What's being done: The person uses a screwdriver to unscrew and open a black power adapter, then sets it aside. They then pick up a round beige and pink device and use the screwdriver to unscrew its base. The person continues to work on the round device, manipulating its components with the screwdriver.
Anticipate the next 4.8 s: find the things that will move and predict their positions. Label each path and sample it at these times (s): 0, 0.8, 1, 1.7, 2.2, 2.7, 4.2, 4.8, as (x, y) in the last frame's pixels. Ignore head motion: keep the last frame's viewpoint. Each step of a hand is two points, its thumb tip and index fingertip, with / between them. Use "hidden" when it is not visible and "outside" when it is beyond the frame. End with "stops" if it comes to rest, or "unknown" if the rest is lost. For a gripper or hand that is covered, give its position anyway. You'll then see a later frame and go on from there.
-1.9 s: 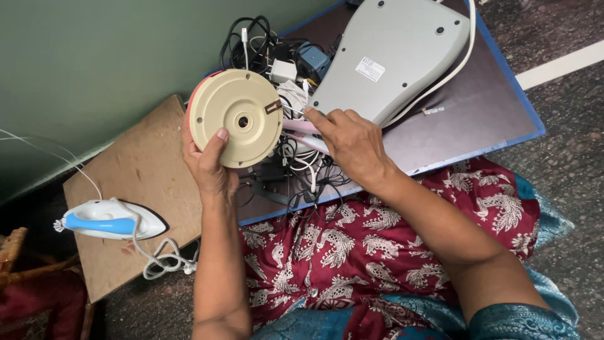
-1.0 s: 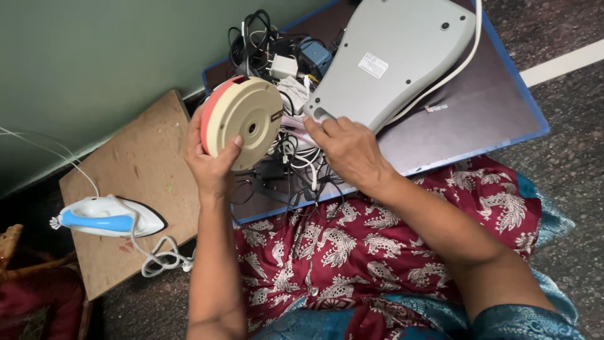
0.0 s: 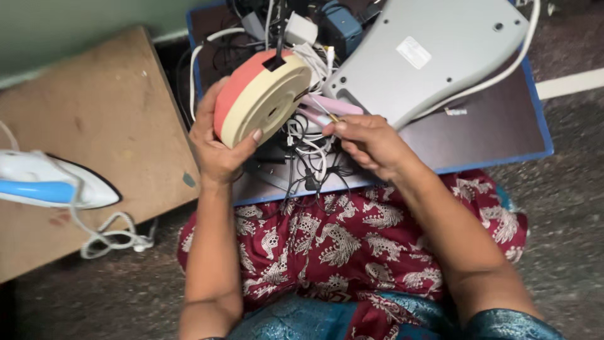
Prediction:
round beige and pink extension cord reel: (261, 98) (235, 91) (234, 89) (248, 90) (259, 87) (268, 91) (258, 99) (252, 100)
small screwdriver with amber handle: (333, 117) (313, 119) (296, 149) (280, 146) (285, 151) (293, 159) (325, 135) (325, 133)
left hand: (260, 134)/(225, 85) (219, 110)/(204, 75) (215, 105)/(208, 75) (254, 114)/(221, 78) (268, 117)/(233, 83) (270, 121)/(237, 87) (252, 132)/(224, 91) (260, 133)/(219, 94)
right hand: (335, 128)/(324, 132) (330, 127)/(319, 124) (307, 159)/(297, 139) (296, 160)/(280, 145) (287, 158)/(292, 144) (287, 164)/(292, 155) (328, 139)/(334, 135) (323, 141)/(332, 129)

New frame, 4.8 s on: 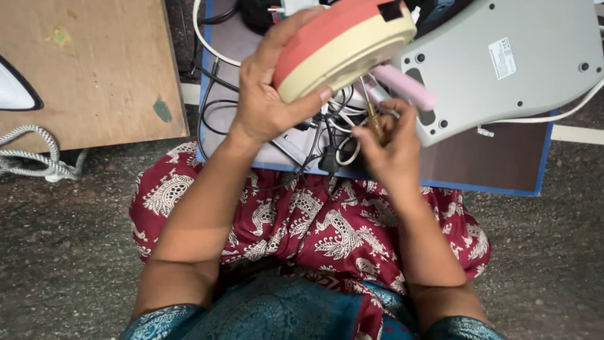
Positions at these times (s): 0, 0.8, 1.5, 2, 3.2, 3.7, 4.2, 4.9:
round beige and pink extension cord reel: (343, 47) (328, 39) (343, 42) (338, 52) (354, 79) (356, 76) (336, 80) (335, 80)
small screwdriver with amber handle: (372, 112) (332, 129) (332, 130) (383, 130) (369, 132) (367, 139) (397, 131) (398, 109)
left hand: (324, 91)/(305, 16) (311, 56)/outside (333, 77)/(307, 12) (331, 82)/(314, 17) (344, 109)/(344, 43) (343, 104)/(348, 43) (327, 101)/(324, 34) (324, 111)/(322, 42)
right hand: (369, 122)/(377, 111) (343, 147)/(345, 124) (332, 142)/(346, 129) (379, 144)/(388, 121) (368, 150)/(375, 128) (365, 158)/(374, 143) (392, 143)/(398, 122) (398, 130)/(412, 111)

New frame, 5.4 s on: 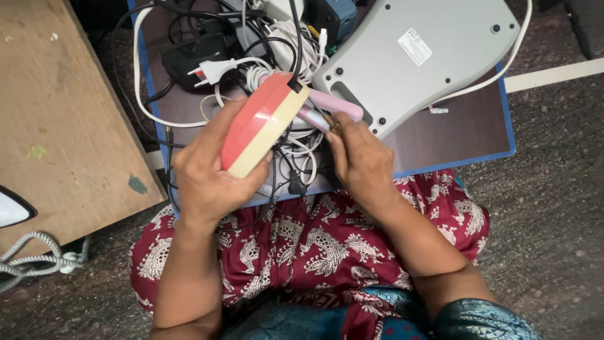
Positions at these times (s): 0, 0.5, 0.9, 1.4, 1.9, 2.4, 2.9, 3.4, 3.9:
round beige and pink extension cord reel: (265, 125) (272, 127) (279, 124) (269, 121) (230, 85) (209, 66) outside outside outside
small screwdriver with amber handle: (331, 124) (331, 121) (338, 123) (337, 121) (429, 83) (486, 80) (523, 88) (515, 72) hidden
left hand: (265, 148)/(239, 95) (271, 149)/(250, 100) (273, 151)/(252, 102) (269, 149)/(241, 97) (241, 119)/(188, 72) (183, 83)/(129, 23) outside outside (251, 100)/(248, 76)
right hand: (335, 138)/(339, 121) (337, 140)/(342, 129) (349, 133)/(347, 126) (349, 130)/(337, 138) (432, 101)/(405, 103) (483, 100)/(457, 94) (517, 106)/(491, 99) (500, 83)/(499, 78) unknown

